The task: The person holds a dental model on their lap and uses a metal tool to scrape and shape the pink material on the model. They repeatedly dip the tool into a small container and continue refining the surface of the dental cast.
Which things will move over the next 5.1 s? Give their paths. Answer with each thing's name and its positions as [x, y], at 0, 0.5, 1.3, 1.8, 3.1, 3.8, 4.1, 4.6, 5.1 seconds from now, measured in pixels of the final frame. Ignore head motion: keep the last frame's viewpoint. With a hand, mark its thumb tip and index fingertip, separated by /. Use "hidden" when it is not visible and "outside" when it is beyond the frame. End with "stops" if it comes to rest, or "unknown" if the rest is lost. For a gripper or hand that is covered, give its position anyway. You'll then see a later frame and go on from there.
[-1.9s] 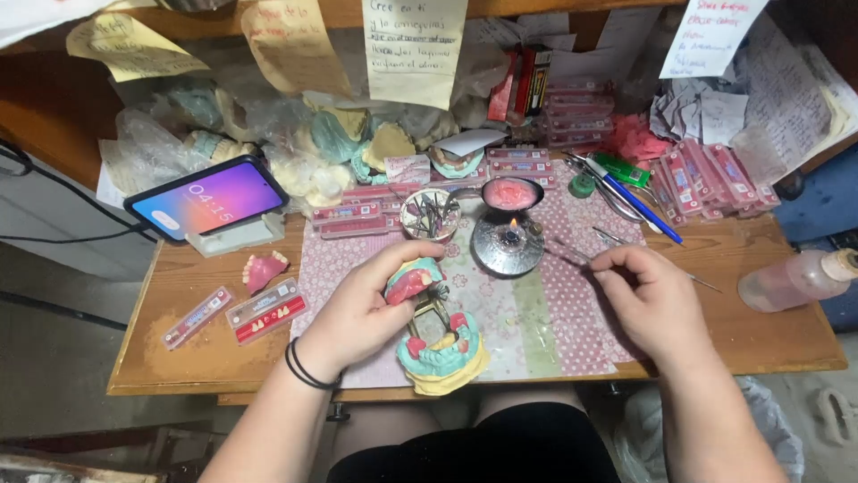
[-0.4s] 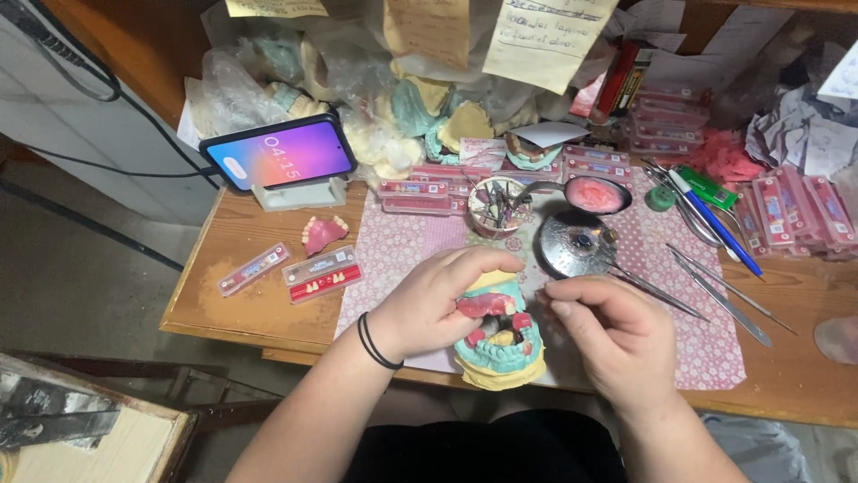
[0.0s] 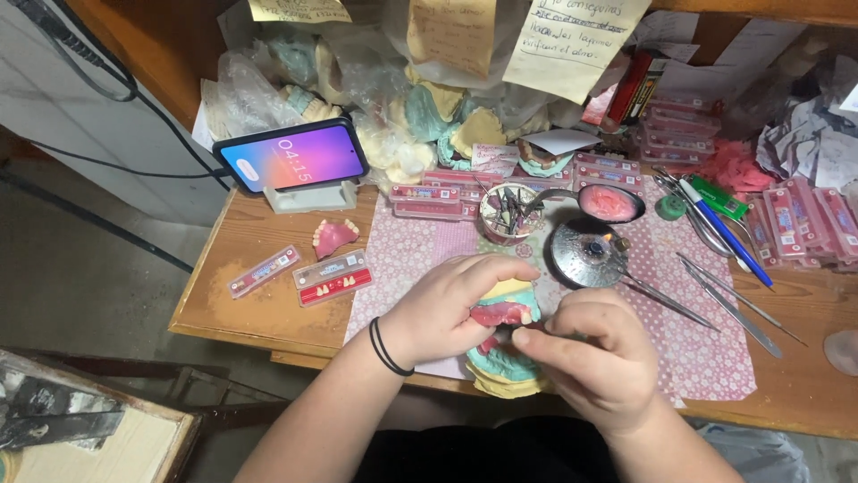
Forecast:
teal and yellow dental model on hinged articulator: [504, 335] [505, 340] [503, 341] [508, 334] [520, 341] [530, 341] [531, 342] [516, 340] [509, 342]
left hand: [510, 313]/[532, 276] [507, 317]/[535, 280] [506, 321]/[535, 282] [511, 314]/[522, 266] [522, 334]/[521, 323] [518, 333]/[527, 326] [520, 334]/[527, 331] [507, 363]/[491, 313] [524, 411]/[503, 283]
right hand: [534, 356]/[520, 332] [521, 345]/[515, 334] [522, 341]/[519, 333] [543, 332]/[565, 286] [538, 318]/[526, 286] [539, 315]/[526, 286] [539, 317]/[525, 288] [539, 320]/[525, 288] [543, 331]/[530, 285]

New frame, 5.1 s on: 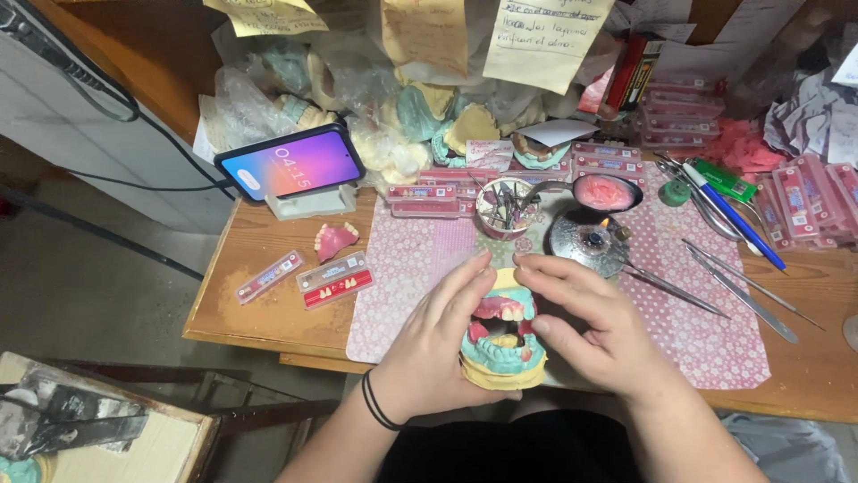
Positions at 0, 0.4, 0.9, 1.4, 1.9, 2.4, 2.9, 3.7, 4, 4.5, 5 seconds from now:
left hand: [520, 399]/[493, 273] [522, 391]/[495, 291] [522, 382]/[499, 301] [521, 380]/[501, 301] [511, 411]/[496, 293] [510, 406]/[491, 289] [511, 404]/[493, 290] [515, 403]/[495, 290] [500, 405]/[496, 289] [496, 329]/[511, 263] [499, 297]/[487, 241]
right hand: [535, 319]/[519, 274] [522, 414]/[516, 289] [517, 406]/[515, 296] [517, 403]/[513, 301] [515, 396]/[515, 299] [514, 396]/[517, 297] [514, 395]/[516, 299] [518, 397]/[518, 299] [524, 395]/[522, 297] [531, 377]/[523, 283] [548, 373]/[553, 263]

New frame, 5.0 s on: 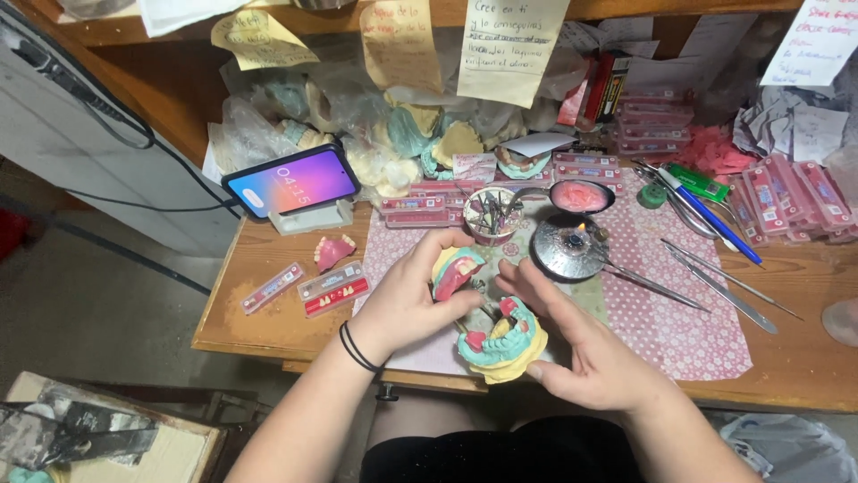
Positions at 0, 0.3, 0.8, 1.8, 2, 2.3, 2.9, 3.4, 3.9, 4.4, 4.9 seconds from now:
metal wax spatula tool: [654, 286] [654, 286] [654, 286] [654, 286] [654, 286] [655, 284] [671, 289] [674, 226] [662, 227] [660, 225] [649, 249]
left hand: [480, 299]/[469, 247] [489, 286]/[493, 233] [477, 280]/[490, 233] [475, 280]/[485, 237] [480, 283]/[492, 240] [485, 281]/[483, 234] [486, 280]/[484, 242] [479, 279]/[479, 234] [477, 276]/[477, 233] [478, 279]/[476, 236] [484, 290]/[486, 250]
right hand: [526, 367]/[526, 264] [524, 297]/[525, 246] [477, 259]/[472, 251] [582, 286]/[580, 281] [604, 308]/[600, 304] [662, 292]/[662, 280] [662, 270]/[672, 255] [668, 217]/[651, 215] [654, 216]/[634, 212] [673, 220]/[645, 210] [667, 246]/[636, 236]

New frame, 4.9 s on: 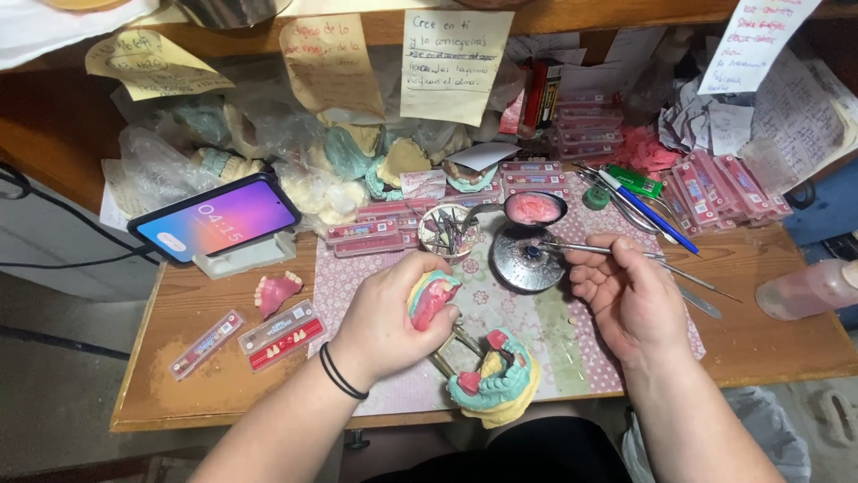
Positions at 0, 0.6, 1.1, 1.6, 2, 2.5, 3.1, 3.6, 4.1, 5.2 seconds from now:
metal wax spatula tool: [603, 250] [490, 289] [457, 319] [454, 339] [440, 359] [623, 276] [679, 258] [632, 281] [612, 285] [612, 285]
right hand: [621, 246]/[592, 238] [554, 271]/[523, 266] [531, 313]/[509, 291] [524, 330]/[499, 302] [509, 349]/[489, 318] [621, 253]/[602, 240] [659, 285]/[637, 231] [614, 286]/[608, 277] [581, 320]/[569, 310] [573, 326]/[582, 322]

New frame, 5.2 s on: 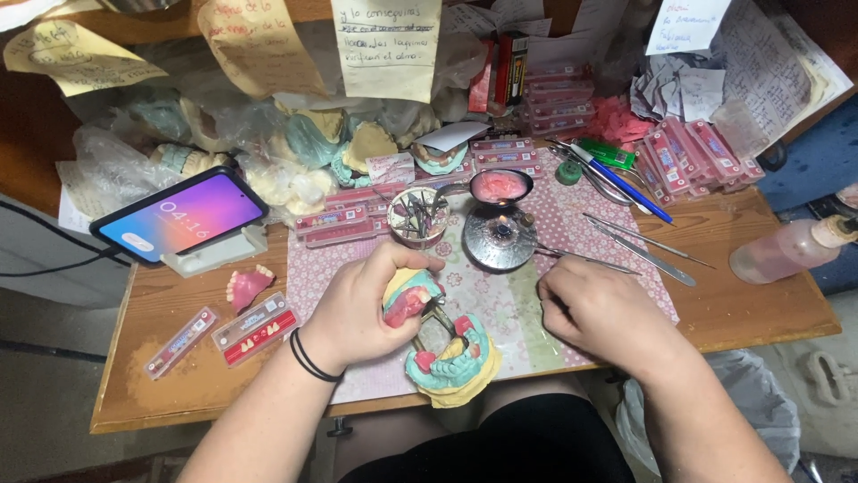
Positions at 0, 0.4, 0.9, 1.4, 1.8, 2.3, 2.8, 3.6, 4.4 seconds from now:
teal and yellow dental model on hinged articulator: [440, 335] [438, 335] [439, 337] [432, 335] [430, 336] [431, 334] [434, 334] [435, 338] [416, 347]
right hand: [542, 305]/[552, 301] [545, 296]/[557, 294] [585, 267]/[586, 268] [525, 173]/[526, 176] [518, 177]/[526, 171] [554, 159]/[542, 136] [569, 294]/[553, 283] [581, 296]/[576, 290] [420, 340]/[410, 334]

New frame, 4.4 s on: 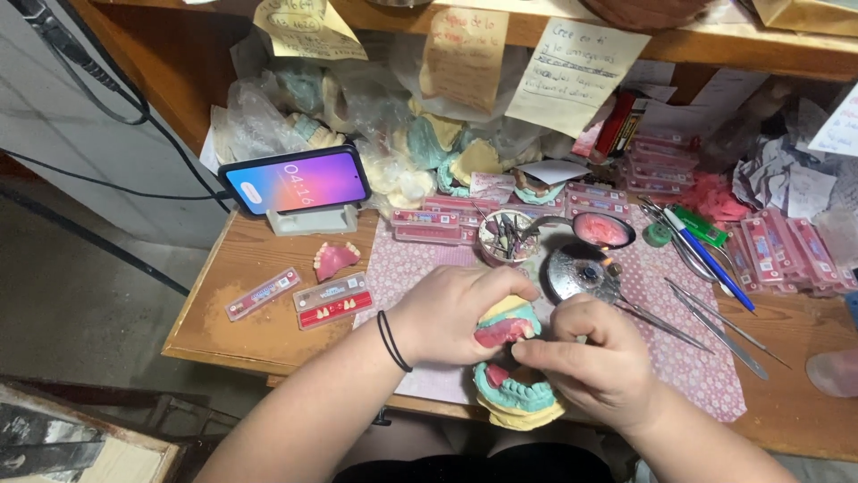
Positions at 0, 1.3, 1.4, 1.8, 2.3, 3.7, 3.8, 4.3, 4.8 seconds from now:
teal and yellow dental model on hinged articulator: [512, 360] [507, 361] [506, 361] [506, 361] [507, 362] [522, 369] [523, 369] stops
left hand: [523, 329]/[529, 294] [526, 336]/[532, 299] [525, 336]/[533, 299] [523, 336]/[533, 299] [525, 334]/[532, 300] [510, 367]/[520, 355] [518, 371]/[522, 355] stops
right hand: [524, 354]/[518, 346] [530, 364]/[522, 346] [530, 365]/[521, 348] [527, 357]/[521, 348] [526, 355]/[522, 345] [533, 354]/[529, 322] stops

